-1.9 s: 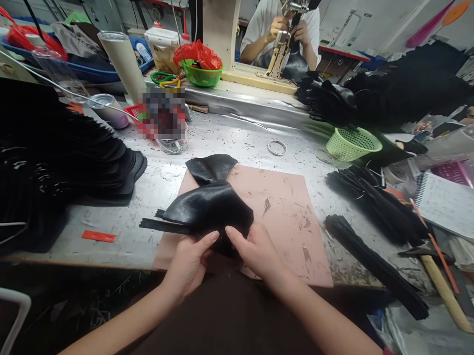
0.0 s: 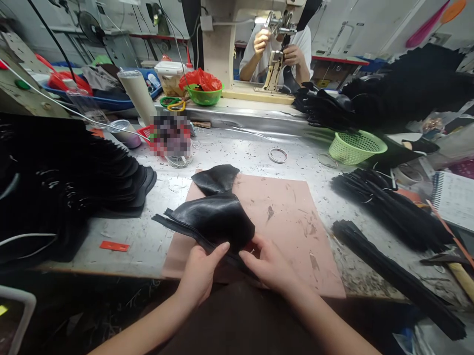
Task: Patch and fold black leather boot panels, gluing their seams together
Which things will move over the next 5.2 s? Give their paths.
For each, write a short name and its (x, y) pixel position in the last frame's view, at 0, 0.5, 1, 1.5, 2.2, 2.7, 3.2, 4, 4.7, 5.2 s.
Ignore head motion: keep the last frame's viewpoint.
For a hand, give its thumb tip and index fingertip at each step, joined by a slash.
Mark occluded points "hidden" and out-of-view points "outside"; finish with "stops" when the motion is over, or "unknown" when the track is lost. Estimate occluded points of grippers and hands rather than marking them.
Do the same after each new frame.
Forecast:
black leather boot panel: (216, 210) (214, 211) (216, 213) (214, 212) (213, 212) (213, 212) (217, 201) (230, 203) stops
narrow black zipper strip: (204, 244) (205, 250) (209, 253) (206, 252) (204, 251) (201, 249) (203, 240) (245, 244) (241, 247) (240, 249)
thin translucent marking pen: hidden hidden hidden hidden hidden hidden hidden (367, 222) (278, 252) (278, 255)
left hand: (231, 240)/(230, 234) (232, 249)/(228, 238) (235, 251)/(227, 233) (234, 248)/(232, 235) (232, 252)/(230, 242) (228, 247)/(226, 242) (226, 234)/(230, 240) (236, 246)/(247, 243) (246, 259)/(244, 265) (247, 261)/(243, 268)
right hand: (240, 253)/(236, 250) (242, 258)/(239, 256) (246, 259)/(243, 240) (240, 256)/(237, 239) (239, 259)/(237, 241) (238, 254)/(232, 239) (250, 234)/(246, 227) (349, 212)/(357, 220) (263, 243)/(261, 255) (261, 246)/(258, 256)

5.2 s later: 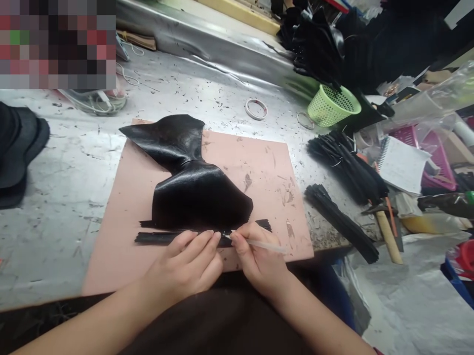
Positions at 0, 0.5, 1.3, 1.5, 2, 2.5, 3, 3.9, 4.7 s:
thin translucent marking pen: (259, 244) (260, 247) (261, 247) (261, 247) (262, 250) (262, 253) (262, 254) (254, 276) (262, 266)
right hand: (237, 234)/(233, 246) (236, 239)/(233, 250) (237, 237)/(234, 250) (237, 237)/(234, 249) (237, 238)/(235, 251) (237, 240)/(232, 251) (237, 242)/(233, 254) (231, 253)/(229, 267) (237, 250)/(232, 261)

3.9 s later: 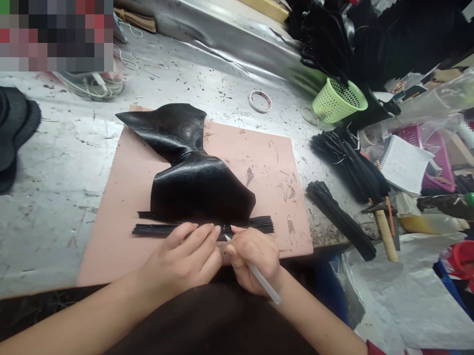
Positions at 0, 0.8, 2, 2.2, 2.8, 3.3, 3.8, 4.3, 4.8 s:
black leather boot panel: (193, 169) (193, 169) (189, 205) (180, 225) (171, 200) (185, 203) (201, 271) (199, 281) (204, 292)
narrow black zipper strip: (207, 231) (208, 231) (319, 216) (466, 155) (79, 106) (89, 124) (151, 187) (192, 205) (194, 215)
thin translucent marking pen: (254, 270) (262, 260) (289, 204) (292, 198) stops
left hand: (219, 249)/(213, 255) (219, 249)/(213, 254) (159, 259)/(155, 262) (133, 264)/(129, 259) outside/(63, 118) (34, 140)/(18, 128) (104, 203)/(118, 184) (144, 242)/(153, 214) (158, 262)/(156, 224)
right hand: (231, 247)/(229, 261) (238, 244)/(232, 255) (357, 184)/(365, 183) (446, 138)/(447, 145) (105, 92)/(106, 107) (134, 154)/(129, 154) (148, 235)/(143, 244) (171, 230)/(183, 245) (178, 237)/(204, 260)

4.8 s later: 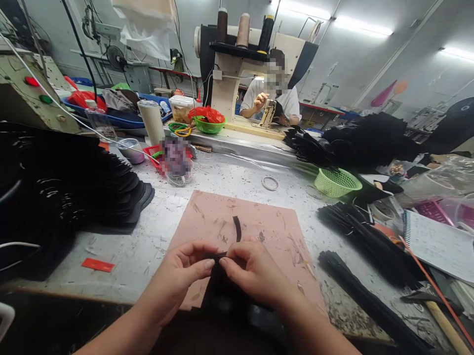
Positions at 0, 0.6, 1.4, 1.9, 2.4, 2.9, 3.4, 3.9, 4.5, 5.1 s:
black leather boot panel: (231, 299) (235, 300) (236, 305) (236, 308) (239, 304) (239, 306) (241, 306) (242, 309) (243, 302) (252, 294)
narrow black zipper strip: (231, 248) (227, 253) (228, 252) (225, 253) (228, 254) (225, 259) (225, 259) (231, 257) (239, 256) (250, 246)
left hand: (219, 261)/(216, 250) (219, 264)/(214, 250) (218, 265)/(217, 261) (215, 267)/(218, 266) (216, 263)/(217, 269) (217, 267)/(222, 273) (218, 270)/(221, 278) (227, 271)/(222, 274) (230, 267)/(234, 267) (239, 259)/(238, 263)
right hand: (222, 260)/(233, 276) (231, 265)/(237, 274) (230, 263)/(234, 271) (226, 261)/(227, 268) (233, 260)/(242, 270) (231, 267)/(237, 273) (231, 267)/(239, 274) (236, 266)/(240, 270) (244, 260)/(247, 270) (255, 251)/(255, 258)

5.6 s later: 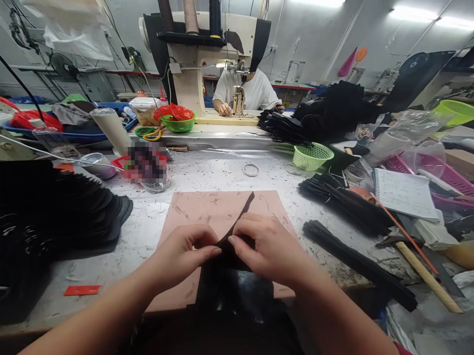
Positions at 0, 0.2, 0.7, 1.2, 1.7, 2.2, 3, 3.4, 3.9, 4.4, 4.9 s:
narrow black zipper strip: (230, 233) (232, 231) (232, 232) (235, 228) (236, 229) (236, 224) (234, 234) (234, 234) (233, 237) (232, 235) (235, 232)
left hand: (222, 247)/(218, 254) (223, 249)/(219, 256) (225, 245)/(218, 249) (226, 241)/(231, 236) (230, 239)/(234, 239) (224, 232)/(229, 237) (225, 245)/(232, 246) (231, 242)/(230, 244) (229, 245)/(231, 246) (226, 241)/(230, 244) (229, 244)/(230, 245)
right hand: (232, 240)/(238, 250) (236, 239)/(242, 248) (236, 241)/(238, 247) (240, 235)/(241, 242) (237, 236)/(240, 238) (242, 232)/(241, 240) (241, 240)/(247, 244) (242, 241)/(248, 247) (239, 243)/(243, 246) (239, 240)/(242, 244) (237, 236)/(240, 240)

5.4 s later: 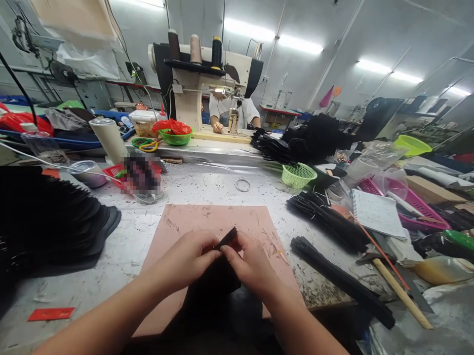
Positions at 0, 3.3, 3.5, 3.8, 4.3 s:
black leather boot panel: (218, 296) hidden (213, 236) stops
white reinforcement patch: hidden outside (403, 279) (252, 232) (191, 237)
right hand: (224, 248)/(222, 250) outside (427, 305)/(422, 306) (258, 251)/(253, 252) (180, 260)/(177, 265)

